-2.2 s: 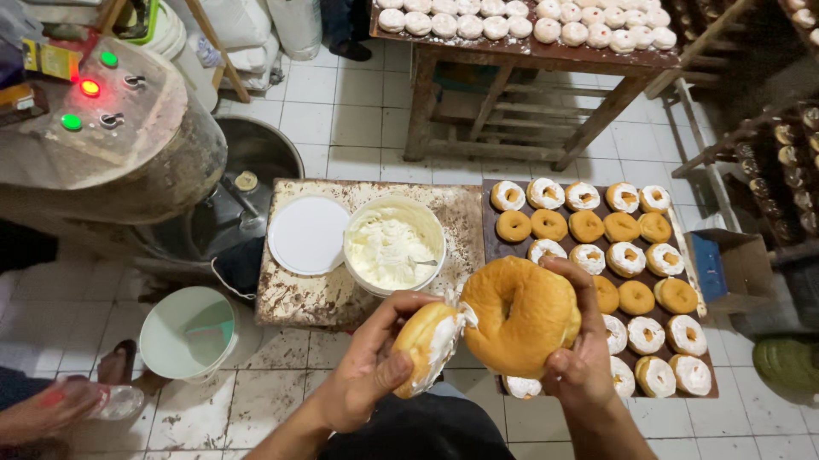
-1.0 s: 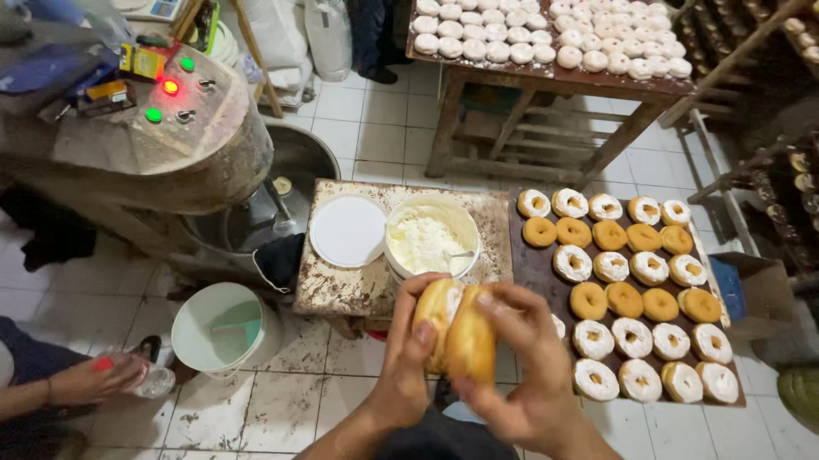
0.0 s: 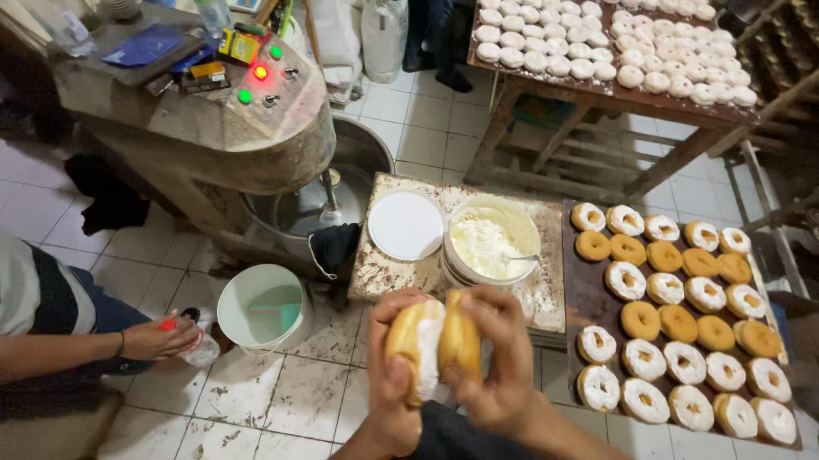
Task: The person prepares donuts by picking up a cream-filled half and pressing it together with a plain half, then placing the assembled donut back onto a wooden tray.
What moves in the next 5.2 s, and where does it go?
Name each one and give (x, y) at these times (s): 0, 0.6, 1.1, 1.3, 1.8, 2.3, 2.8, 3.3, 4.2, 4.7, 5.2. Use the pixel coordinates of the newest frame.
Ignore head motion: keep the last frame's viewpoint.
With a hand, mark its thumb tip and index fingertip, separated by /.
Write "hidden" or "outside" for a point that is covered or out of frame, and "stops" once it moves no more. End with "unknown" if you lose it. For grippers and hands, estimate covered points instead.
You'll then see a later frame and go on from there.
small cream-topped donut: (415, 348) (551, 307) (608, 274) (619, 303) (510, 311) (444, 335) (470, 334) (510, 336) (514, 296) (559, 307) (586, 260)
golden ring donut: (459, 340) (579, 272) (620, 319) (654, 281) (531, 358) (488, 319) (526, 371) (545, 381) (582, 337) (589, 303) (601, 286)
left hand: (396, 356)/(417, 300) (558, 299)/(552, 266) (605, 264)/(603, 255) (635, 291)/(619, 269) (501, 312)/(511, 283) (440, 338)/(447, 303) (464, 340)/(464, 297) (505, 341)/(499, 290) (503, 279)/(519, 274) (542, 287)/(548, 298) (575, 251)/(576, 251)
right hand: (445, 358)/(463, 294) (590, 279)/(599, 227) (628, 315)/(665, 278) (674, 280)/(686, 242) (527, 375)/(560, 326) (476, 335)/(501, 284) (549, 418)/(549, 335) (561, 430)/(560, 353) (637, 314)/(586, 297) (593, 272)/(582, 282) (623, 275)/(620, 263)

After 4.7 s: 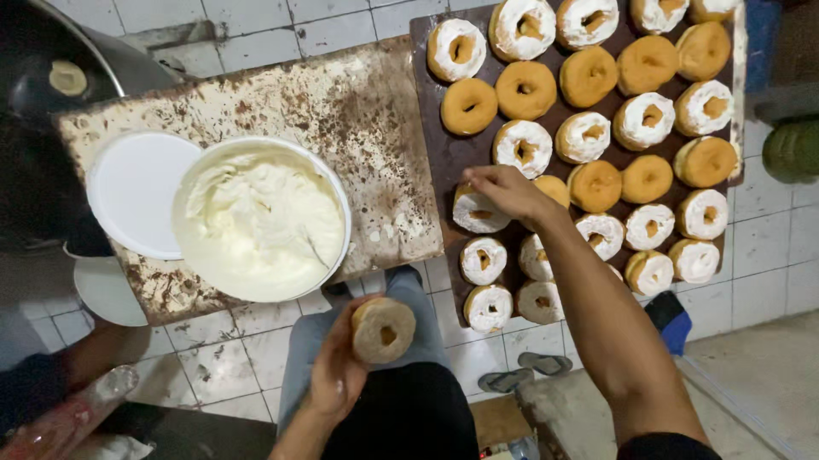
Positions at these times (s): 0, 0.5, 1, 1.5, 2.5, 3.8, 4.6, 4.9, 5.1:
small cream-topped donut: (383, 330) (446, 184) (475, 167) hidden hidden (490, 187) stops
golden ring donut: (480, 208) (482, 204) (499, 229) stops
large cream-topped donut: (522, 148) (522, 148) (522, 148) (522, 148) (524, 158) outside outside outside outside
golden ring donut: (550, 194) (550, 194) (550, 194) (550, 194) (534, 212) outside outside outside outside
left hand: (340, 326)/(374, 301) (422, 178)/(433, 162) (465, 161)/(446, 148) (499, 139)/(490, 143) (489, 135)/(506, 131) outside outside outside outside
right hand: (471, 178)/(465, 185) (504, 199)/(501, 173) (552, 247)/(554, 226) (562, 204)/(578, 180) (545, 208)/(563, 182) outside outside outside outside

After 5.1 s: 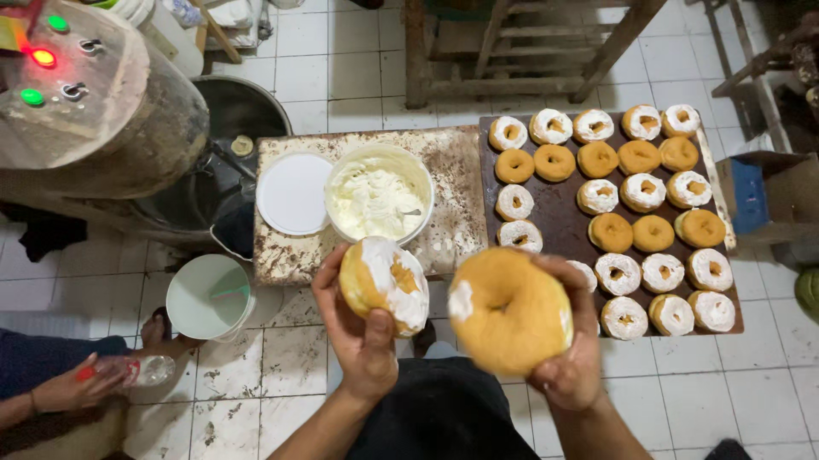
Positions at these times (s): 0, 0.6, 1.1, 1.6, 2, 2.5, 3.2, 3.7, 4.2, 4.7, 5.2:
large cream-topped donut: (385, 285) outside outside (133, 432) (301, 305) (360, 266) (189, 421) outside (69, 451) (136, 376) (195, 372)
golden ring donut: (509, 310) (237, 437) outside outside (303, 333) (376, 321) (292, 372) outside outside (135, 445) (169, 409)
left hand: (381, 310)/(338, 251) outside/(156, 388) outside/(106, 441) (124, 436)/(177, 362) (294, 319)/(328, 271) (355, 285)/(377, 239) (221, 448)/(216, 385) outside/(143, 411) (89, 440)/(122, 388) (157, 376)/(176, 329) (222, 415)/(208, 348)
right hand: (540, 366)/(542, 263) outside/(302, 340) outside/(166, 408) outside/(168, 444) (317, 386)/(337, 310) (362, 381)/(387, 306) (339, 417)/(370, 327) outside/(210, 428) outside/(153, 436) outside/(219, 408) (292, 411)/(343, 317)

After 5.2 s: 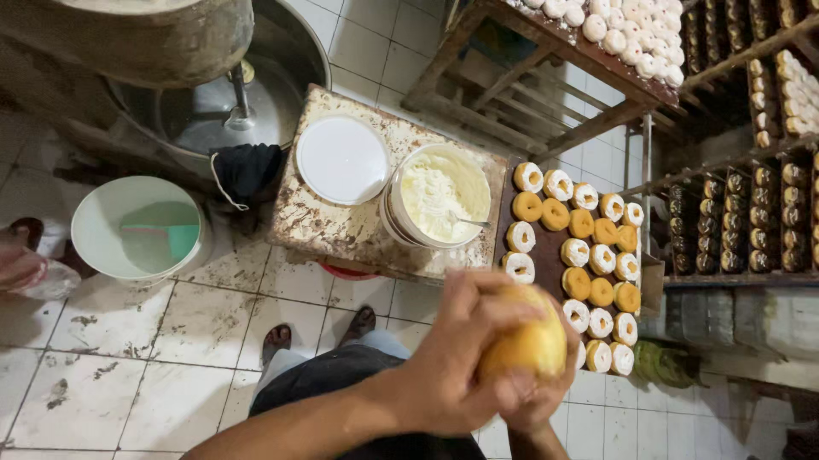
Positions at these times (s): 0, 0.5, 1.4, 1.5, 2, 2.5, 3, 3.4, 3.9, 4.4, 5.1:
large cream-topped donut: (522, 337) (491, 333) (610, 301) (620, 293) (587, 283) (576, 254) (531, 284) (548, 281) (547, 290) (558, 278) (558, 278)
golden ring donut: (493, 370) (542, 339) (748, 298) (748, 311) (730, 272) (673, 237) (596, 272) (563, 243) stops
left hand: (519, 382)/(526, 316) (497, 349)/(505, 294) (667, 299)/(663, 265) (674, 290)/(674, 260) (626, 263)/(626, 258) (622, 231)/(615, 219) (557, 251)/(552, 266) (560, 237)/(564, 264) (566, 258)/(565, 276) (596, 233)/(584, 227) (575, 242)/(568, 238)
right hand: (529, 386)/(553, 308) (529, 402)/(556, 330) (679, 346)/(684, 305) (662, 356)/(677, 318) (635, 317)/(669, 296) (613, 280)/(624, 267) (603, 290)/(583, 275) (560, 266)/(549, 259) (594, 302)/(576, 288) (609, 307)/(613, 305) (608, 291)/(615, 283)

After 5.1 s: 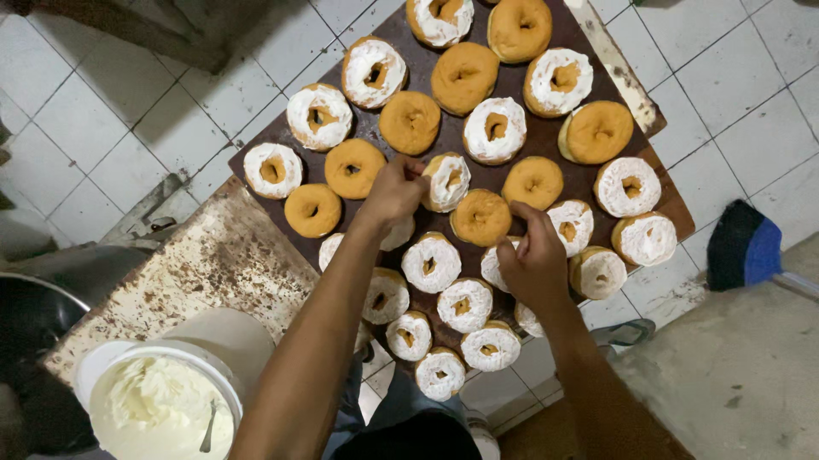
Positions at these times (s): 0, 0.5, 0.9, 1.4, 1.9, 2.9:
cream-topped donut: (444, 181) (332, 251) outside outside outside outside
plain golden donut: (481, 217) (461, 220) (446, 373) outside outside outside
left hand: (425, 177)/(421, 169) (285, 229)/(331, 208) outside outside outside outside
right hand: (504, 240)/(517, 205) (461, 222)/(466, 185) (449, 411)/(429, 355) outside outside outside

